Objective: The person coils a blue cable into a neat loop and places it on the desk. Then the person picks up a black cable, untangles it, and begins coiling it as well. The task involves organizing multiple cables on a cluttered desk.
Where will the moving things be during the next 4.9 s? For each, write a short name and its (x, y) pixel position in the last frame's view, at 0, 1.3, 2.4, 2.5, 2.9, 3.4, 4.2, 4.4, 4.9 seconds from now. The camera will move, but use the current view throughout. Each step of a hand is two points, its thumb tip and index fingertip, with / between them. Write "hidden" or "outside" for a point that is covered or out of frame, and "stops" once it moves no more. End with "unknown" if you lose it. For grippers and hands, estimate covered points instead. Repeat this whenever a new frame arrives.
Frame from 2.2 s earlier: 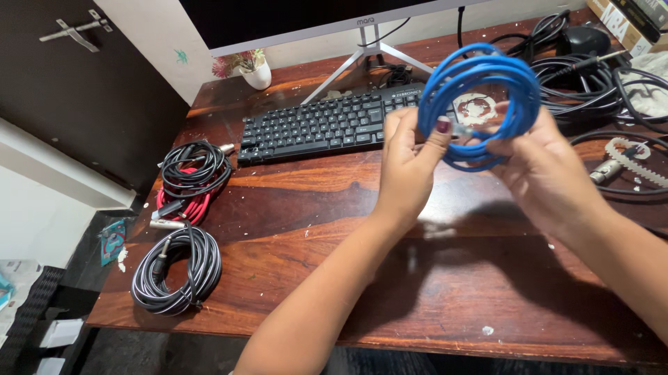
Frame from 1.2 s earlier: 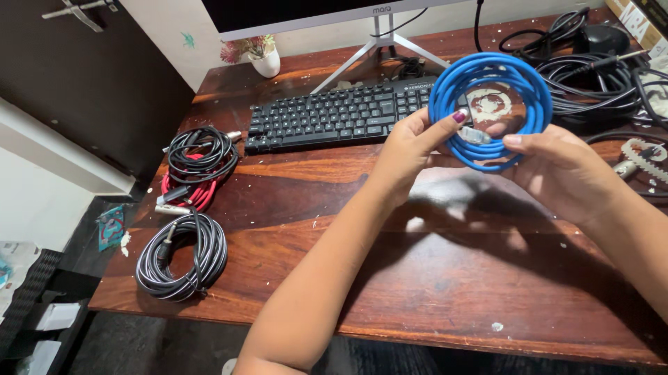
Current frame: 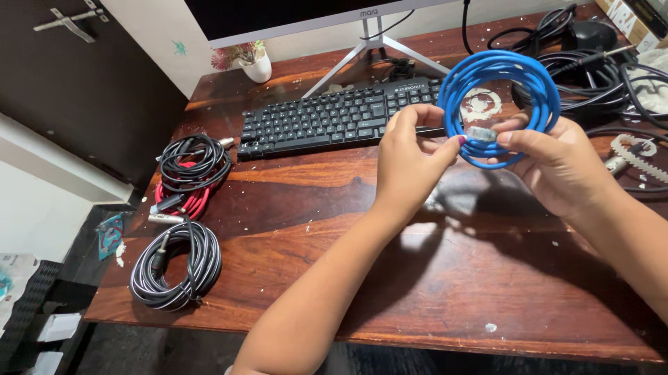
blue ethernet cable: (499, 108) (439, 126) (462, 161) (457, 161) (477, 163) (471, 149) (485, 157) (484, 158) (482, 151)
left hand: (459, 140)/(441, 119) (413, 114)/(424, 112) (434, 104)/(450, 145) (434, 106)/(447, 146) (441, 106)/(455, 150) (439, 101)/(449, 138) (435, 123)/(456, 150) (436, 125)/(461, 152) (435, 126)/(447, 139)
right hand: (510, 133)/(504, 129) (501, 129)/(506, 126) (558, 87)/(551, 83) (583, 67)/(574, 63) (529, 106)/(518, 84) (491, 184)/(465, 173) (445, 197)/(464, 159) (443, 196)/(462, 169) (439, 203)/(457, 175)

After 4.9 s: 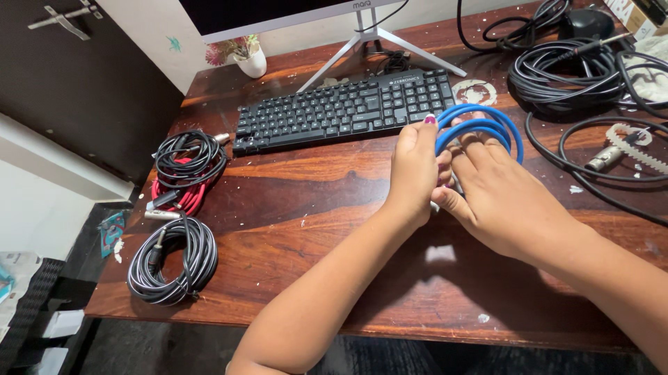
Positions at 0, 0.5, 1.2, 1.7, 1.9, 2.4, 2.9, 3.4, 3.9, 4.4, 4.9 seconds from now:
blue ethernet cable: (477, 144) (486, 148) (488, 148) (476, 155) (473, 156) (469, 147) (437, 134) (458, 132) (475, 126) (469, 121) (480, 146)
left hand: (430, 119)/(442, 132) (435, 124)/(451, 152) (444, 137)/(450, 152) (434, 112)/(445, 156) (474, 128)/(459, 157) (481, 128)/(453, 136) (437, 112)/(429, 120) (460, 114)/(443, 139) (479, 126)/(453, 134) (470, 122)/(438, 136) (485, 129)/(462, 140)
right hand: (434, 197)/(452, 168) (438, 199)/(460, 161) (432, 202)/(458, 172) (437, 202)/(452, 163) (460, 179)/(467, 162) (491, 150)/(484, 156) (475, 154)/(465, 140) (467, 148)/(471, 129) (495, 139)/(500, 158) (465, 152)/(474, 141) (512, 134)/(507, 164)

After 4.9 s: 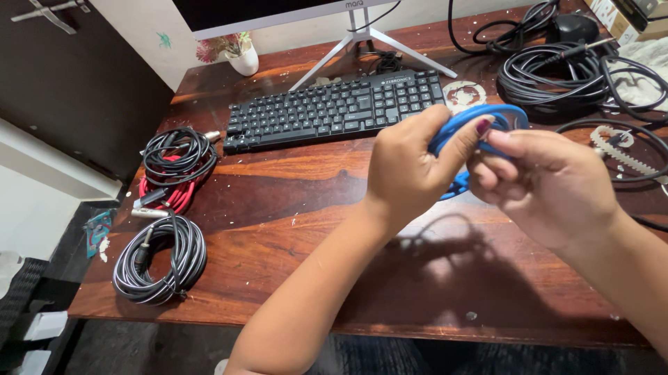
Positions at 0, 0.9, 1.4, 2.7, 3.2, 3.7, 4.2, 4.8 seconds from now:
blue ethernet cable: (473, 144) (440, 179) (452, 170) (481, 125) (472, 133) (470, 134) (474, 144) (450, 185)
left hand: (478, 126)/(455, 137) (444, 122)/(435, 149) (456, 128)/(469, 115) (456, 152)/(459, 132) (445, 146)/(437, 153) (445, 156)/(450, 147) (454, 167)/(448, 93) (442, 154)/(474, 120)
right hand: (504, 132)/(499, 162) (535, 114)/(519, 102) (479, 140)/(456, 138) (494, 109)/(495, 96) (489, 117)/(497, 104) (491, 119)/(494, 113) (496, 142)/(476, 110) (454, 165)/(461, 109)

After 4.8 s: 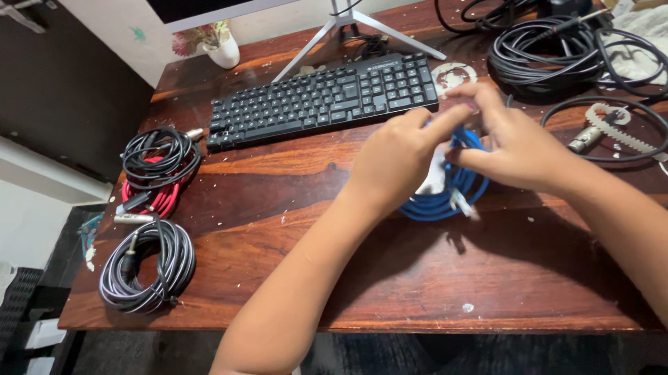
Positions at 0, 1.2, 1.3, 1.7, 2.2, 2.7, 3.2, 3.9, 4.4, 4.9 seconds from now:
blue ethernet cable: (444, 175) (411, 136) (421, 136) (419, 144) (427, 133) (462, 143) (469, 158) (452, 146) (387, 99) (340, 119)
left hand: (434, 143)/(465, 106) (373, 113)/(394, 83) (388, 113)/(401, 88) (417, 107)/(402, 99) (401, 94)/(398, 85) (441, 142)/(426, 105) (454, 148)/(456, 112) (436, 127)/(428, 86) (354, 87)/(332, 57) (314, 108)/(323, 103)
right hand: (447, 153)/(452, 93) (504, 92)/(499, 96) (525, 75)/(517, 83) (508, 82)/(499, 84) (493, 113)/(481, 66) (466, 130)/(470, 90) (467, 136)/(459, 99) (453, 155)/(447, 79) (424, 172)/(423, 116) (355, 156)/(321, 125)

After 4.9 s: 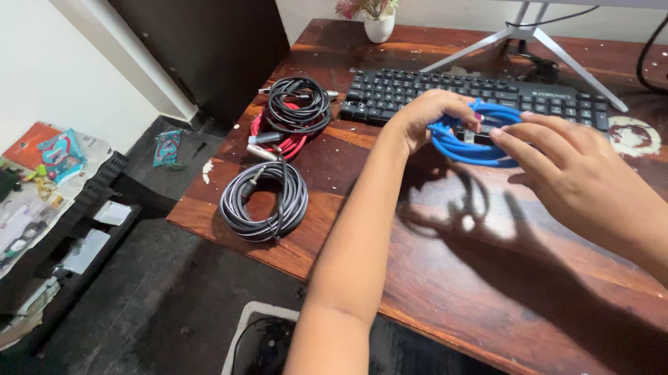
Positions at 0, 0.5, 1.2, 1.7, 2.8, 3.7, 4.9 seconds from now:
blue ethernet cable: (477, 133) (458, 39) (294, 129) (281, 125) stops
left hand: (473, 116)/(481, 113) (434, 77)/(459, 82) (486, 104)/(501, 112) (497, 124)/(499, 111) (549, 130)/(567, 113) outside outside
right hand: (517, 181)/(499, 137) (462, 56)/(461, 44) (305, 172)/(282, 136) (526, 186)/(512, 151) outside outside outside

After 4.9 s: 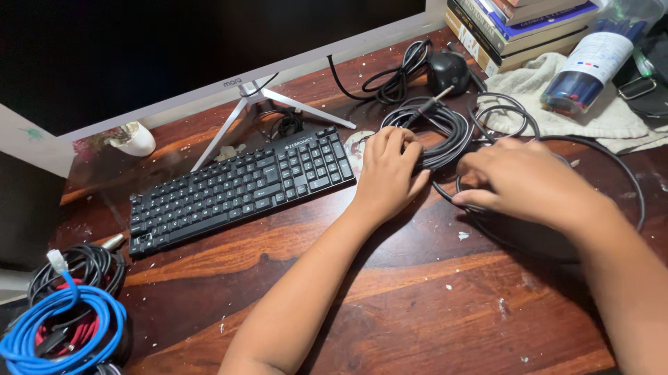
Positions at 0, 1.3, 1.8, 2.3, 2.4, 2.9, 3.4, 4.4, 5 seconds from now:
long black audio cable: (430, 135) (368, 252) (347, 216) (289, 200) (308, 205) (384, 248) (391, 257) (275, 196) (299, 203)
left hand: (426, 173)/(418, 151) (317, 268)/(355, 229) (298, 255)/(302, 203) (258, 216)/(250, 197) (279, 226)/(271, 198) (351, 324)/(376, 237) (351, 321)/(375, 245) (219, 210)/(223, 206) (281, 228)/(278, 203)
right hand: (458, 208)/(467, 180) (397, 227)/(375, 205) (442, 198)/(433, 198) unknown

